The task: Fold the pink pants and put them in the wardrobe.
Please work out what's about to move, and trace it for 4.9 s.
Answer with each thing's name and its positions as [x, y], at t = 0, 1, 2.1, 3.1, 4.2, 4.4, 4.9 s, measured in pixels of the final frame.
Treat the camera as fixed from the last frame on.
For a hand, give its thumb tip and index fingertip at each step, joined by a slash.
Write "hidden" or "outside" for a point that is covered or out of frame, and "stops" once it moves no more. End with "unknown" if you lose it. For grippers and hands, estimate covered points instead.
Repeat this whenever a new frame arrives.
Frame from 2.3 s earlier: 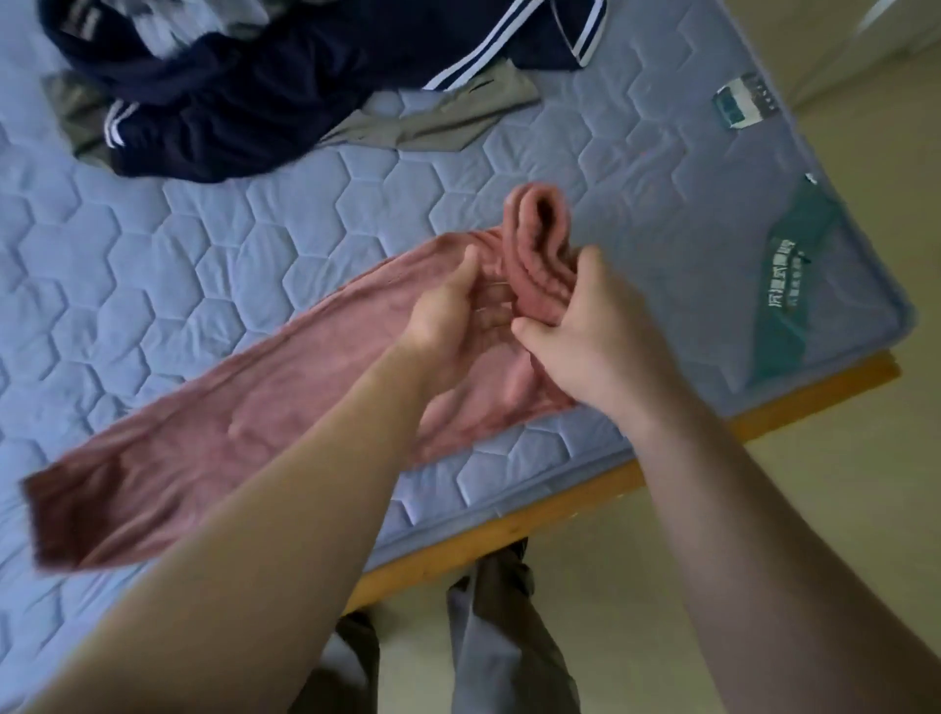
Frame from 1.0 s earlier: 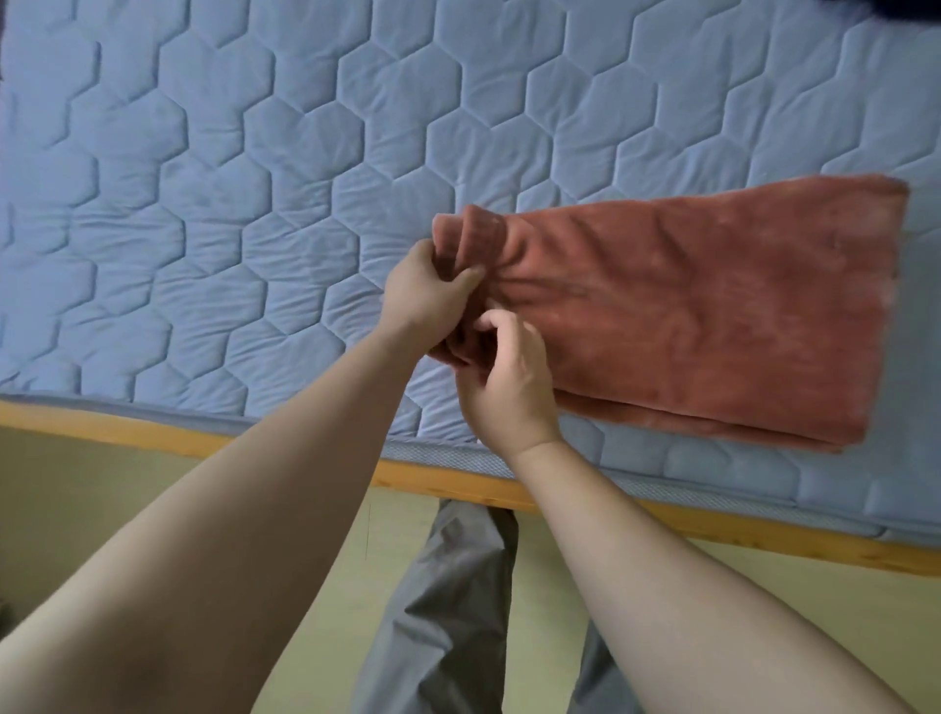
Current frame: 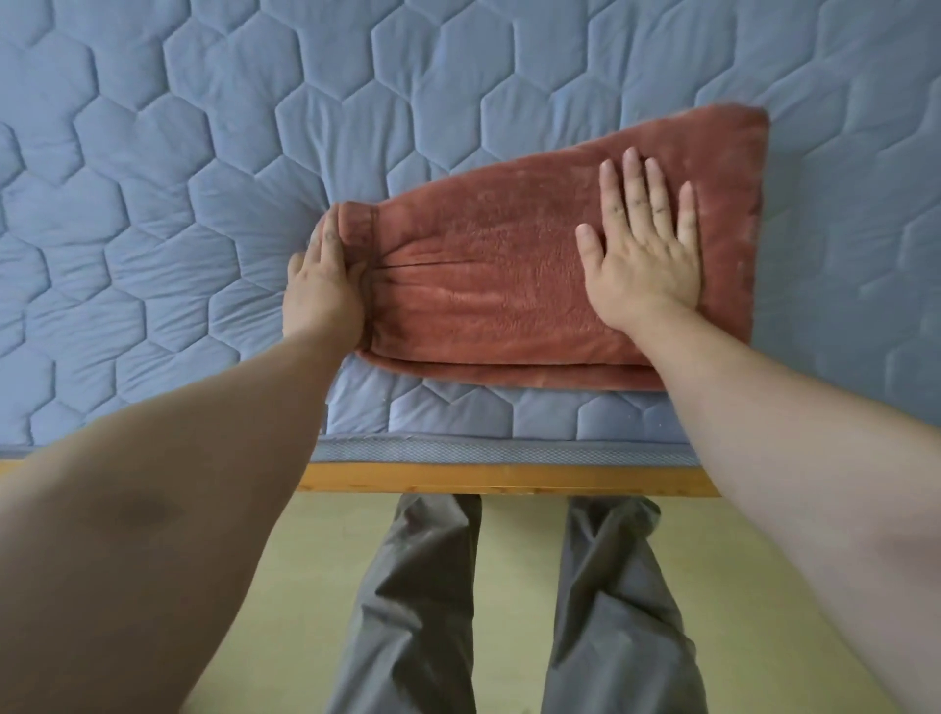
pink fleece pants: [551, 265] [576, 259] [825, 291] [643, 279] [587, 279] [603, 281] [845, 366]
left hand: [354, 264]/[327, 210] [589, 249]/[577, 180] [789, 288]/[758, 226] [517, 195]/[537, 236] [532, 242]/[491, 283] [566, 238]/[506, 291] [832, 375]/[709, 323]
right hand: [592, 225]/[620, 165] [775, 233]/[726, 269] outside [558, 345]/[601, 246] [535, 293]/[546, 239] [545, 337]/[539, 284] [848, 540]/[851, 440]

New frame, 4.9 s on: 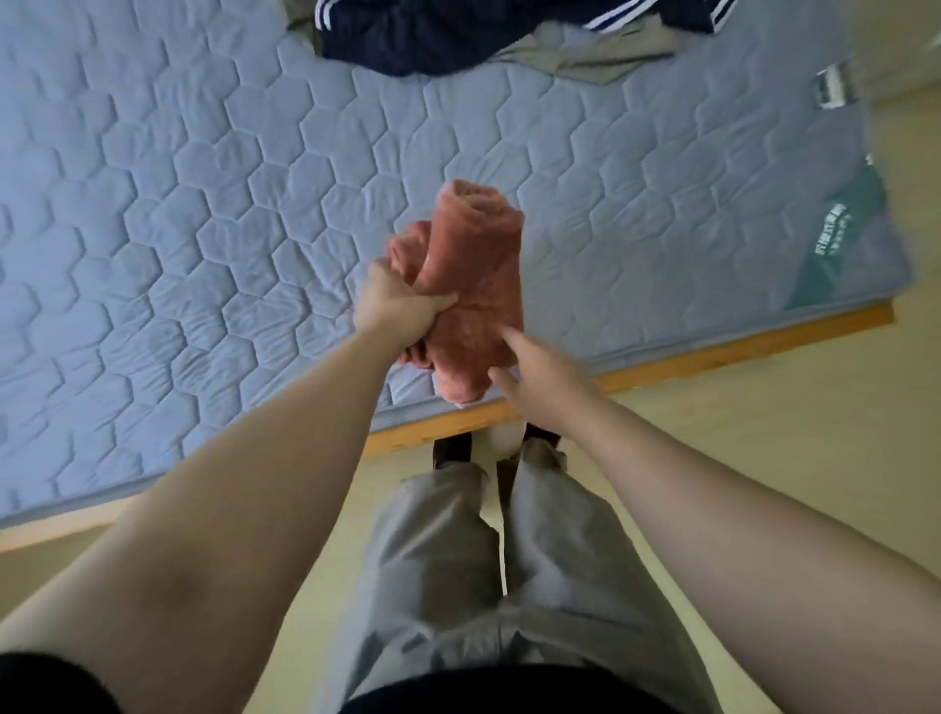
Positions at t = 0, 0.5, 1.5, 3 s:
pink fleece pants: [468, 287] outside hidden hidden
left hand: [459, 292]/[411, 285] outside unknown
right hand: [492, 365]/[499, 323] outside unknown

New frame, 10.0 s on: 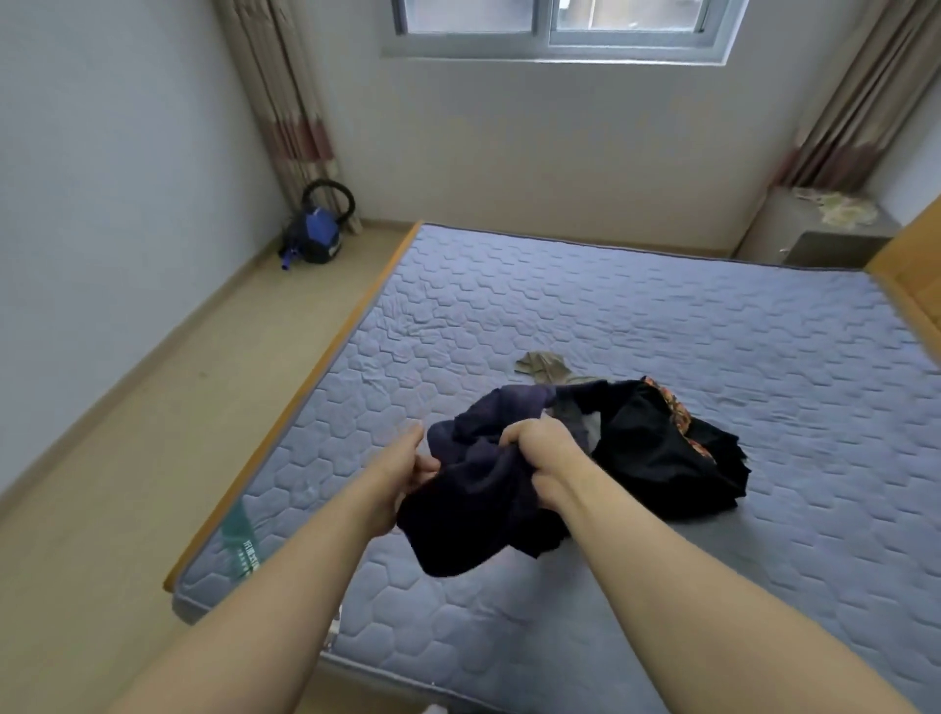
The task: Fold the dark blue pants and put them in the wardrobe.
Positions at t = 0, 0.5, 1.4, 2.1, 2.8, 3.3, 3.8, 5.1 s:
dark blue pants with white stripes: [478, 486] [507, 454] [442, 528] [415, 313] [437, 250] [446, 245] [445, 221] [420, 192]
left hand: [428, 421]/[455, 478] [432, 363]/[445, 366] [477, 370]/[476, 370] outside outside outside outside outside
right hand: [498, 450]/[495, 432] [561, 506]/[539, 474] [459, 475]/[497, 339] [429, 90]/[454, 80] outside [514, 31]/outside outside outside

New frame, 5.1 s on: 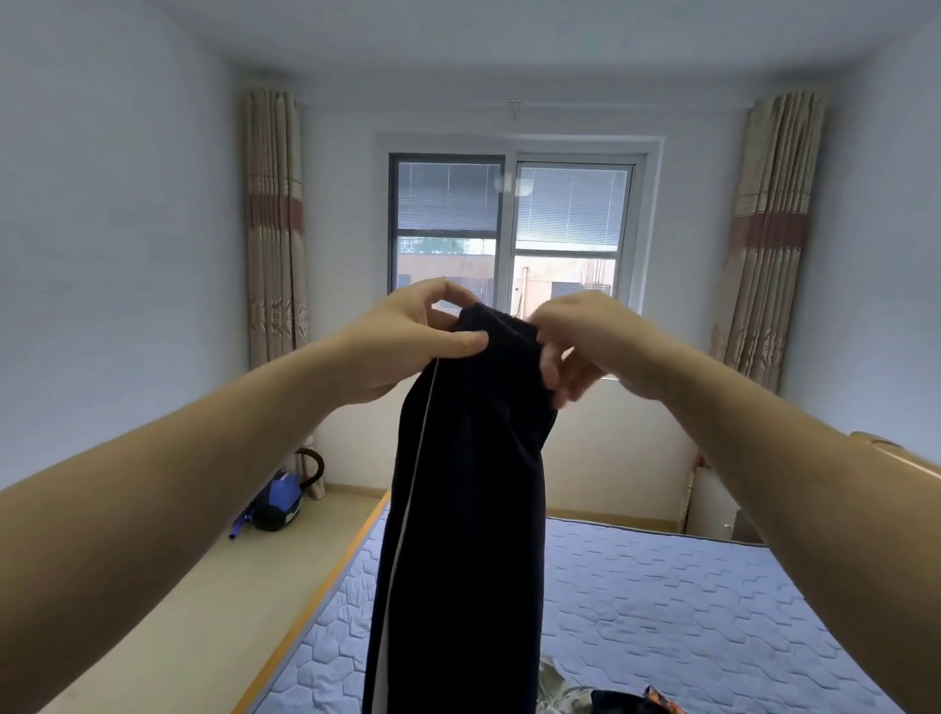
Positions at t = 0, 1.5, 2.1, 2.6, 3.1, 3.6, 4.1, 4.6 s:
dark blue pants with white stripes: [470, 523] [406, 575] [373, 446] [341, 696] outside outside outside outside
left hand: [481, 342]/[481, 314] [348, 418]/[358, 412] [292, 386]/[301, 372] outside outside outside outside outside
right hand: [544, 340]/[526, 347] [391, 425]/[397, 418] [335, 392]/[338, 380] outside outside outside outside outside

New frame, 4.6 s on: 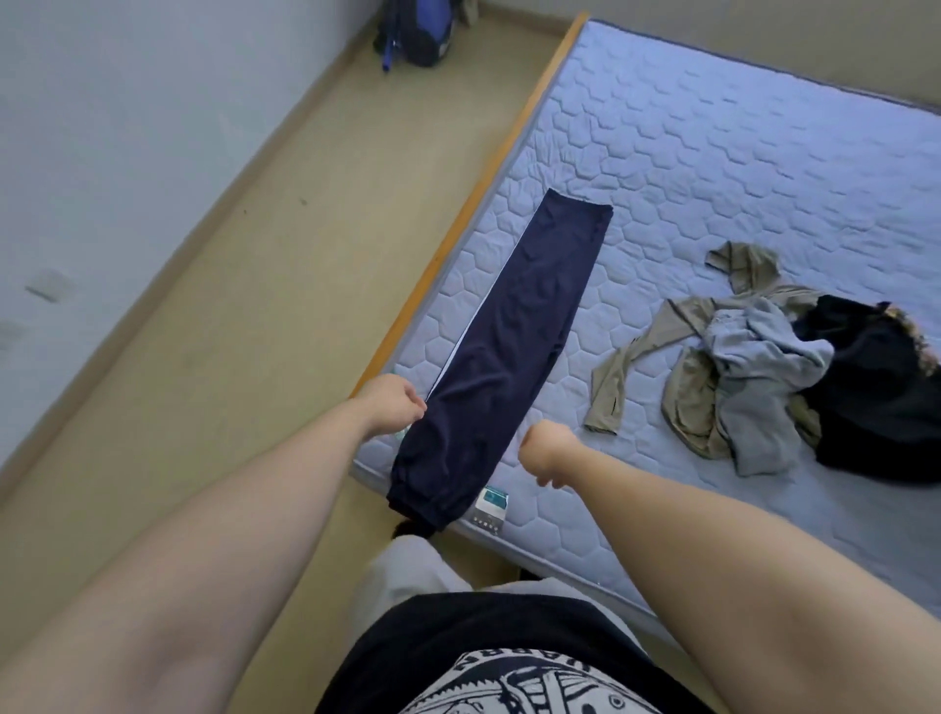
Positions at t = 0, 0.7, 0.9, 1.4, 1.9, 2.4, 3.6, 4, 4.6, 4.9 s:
left hand: [417, 413]/[422, 415] [343, 315]/[349, 322] [347, 295]/[354, 306] [386, 218]/[387, 229] [454, 233]/[458, 244] [534, 326]/[551, 339] [564, 338]/[559, 339] [559, 344]/[568, 344] [457, 401]/[482, 417] [450, 416]/[479, 430]
right hand: [537, 455]/[532, 466] [408, 414]/[404, 411] [414, 399]/[410, 397] [390, 323]/[391, 320] [427, 328]/[424, 327] [515, 365]/[523, 369] [547, 377]/[548, 377] [529, 371]/[541, 374] [434, 491]/[433, 515] [436, 506]/[421, 507]

